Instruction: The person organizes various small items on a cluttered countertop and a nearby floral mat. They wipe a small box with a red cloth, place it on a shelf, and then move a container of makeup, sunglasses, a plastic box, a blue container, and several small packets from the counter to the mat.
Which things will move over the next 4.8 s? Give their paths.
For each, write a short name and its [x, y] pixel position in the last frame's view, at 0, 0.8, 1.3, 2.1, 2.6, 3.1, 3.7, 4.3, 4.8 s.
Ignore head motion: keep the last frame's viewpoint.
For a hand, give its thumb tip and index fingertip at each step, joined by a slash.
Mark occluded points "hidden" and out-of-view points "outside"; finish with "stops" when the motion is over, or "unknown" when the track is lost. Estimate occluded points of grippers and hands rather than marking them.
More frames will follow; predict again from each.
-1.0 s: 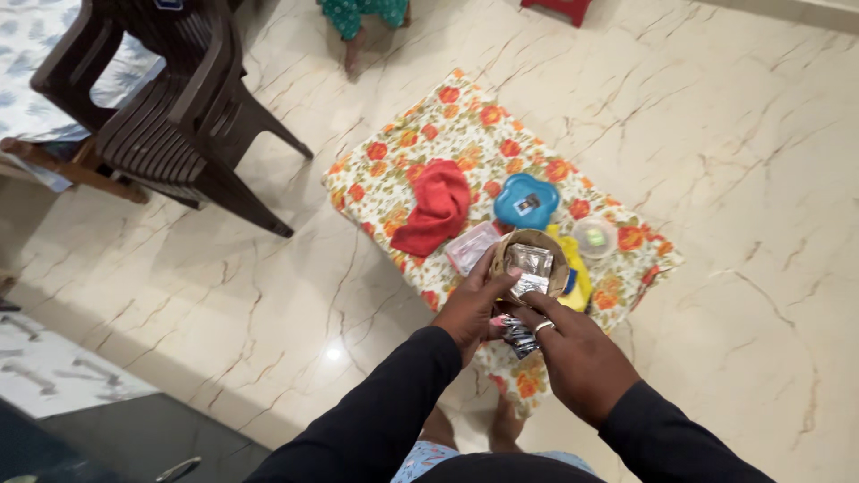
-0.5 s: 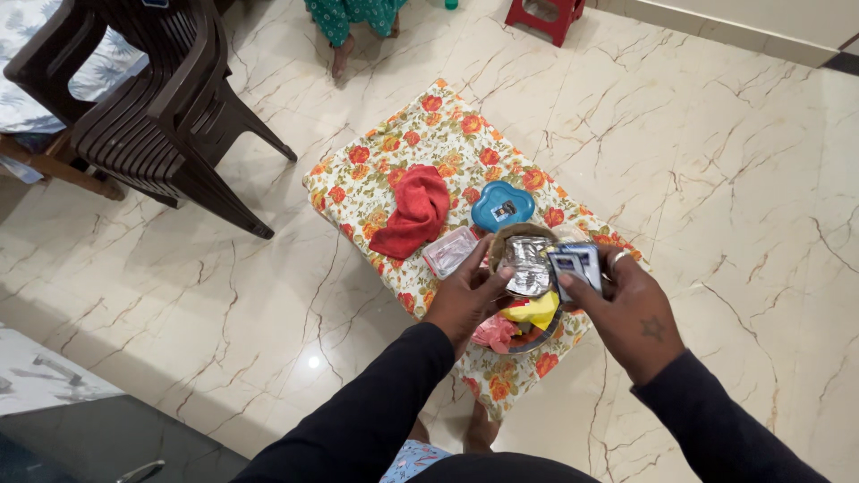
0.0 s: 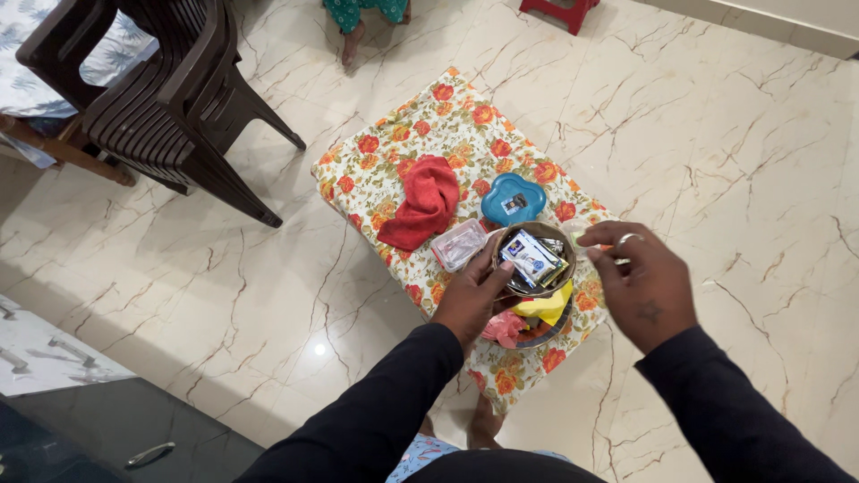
small round woven basket: [533, 260] [529, 265] [486, 287] [484, 238] [481, 247] [481, 247] hidden hidden hidden
bunch of small white and blue packets: [532, 259] [527, 265] [483, 287] [480, 237] [479, 246] [479, 246] hidden hidden hidden
left hand: [510, 263]/[509, 237] [504, 264]/[502, 238] [470, 292]/[466, 266] [405, 252]/[393, 254] [405, 252]/[395, 256] [414, 265]/[411, 264] [293, 343]/[297, 317] outside outside
right hand: [589, 249]/[587, 246] [576, 267]/[573, 269] [511, 302]/[511, 297] [491, 260]/[499, 259] [505, 250]/[512, 251] [498, 252]/[493, 256] [403, 274]/[387, 274] [234, 481]/[245, 471] outside

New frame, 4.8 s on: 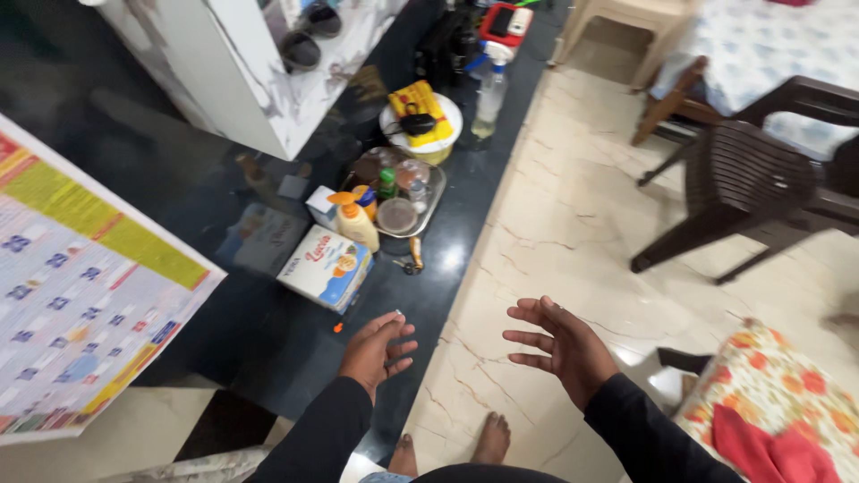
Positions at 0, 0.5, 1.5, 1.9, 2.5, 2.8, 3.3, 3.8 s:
black pen: hidden hidden [354, 302] [353, 323] [543, 234] [655, 235] [732, 270] [745, 395]
small orange cap: [338, 327] [338, 327] hidden hidden hidden [601, 264] hidden hidden
left hand: [399, 321]/[402, 315] [365, 321]/[357, 318] [350, 322]/[340, 317] [353, 336]/[344, 336] [518, 268]/[509, 258] [629, 273]/[613, 257] [722, 311]/[694, 335] [698, 428]/[690, 439]
right hand: [548, 300]/[519, 306] [475, 280]/[462, 292] [442, 296]/[434, 299] [445, 287]/[436, 292] [550, 241]/[532, 246] [653, 238]/[637, 241] [738, 289]/[701, 282] [774, 404]/[733, 393]

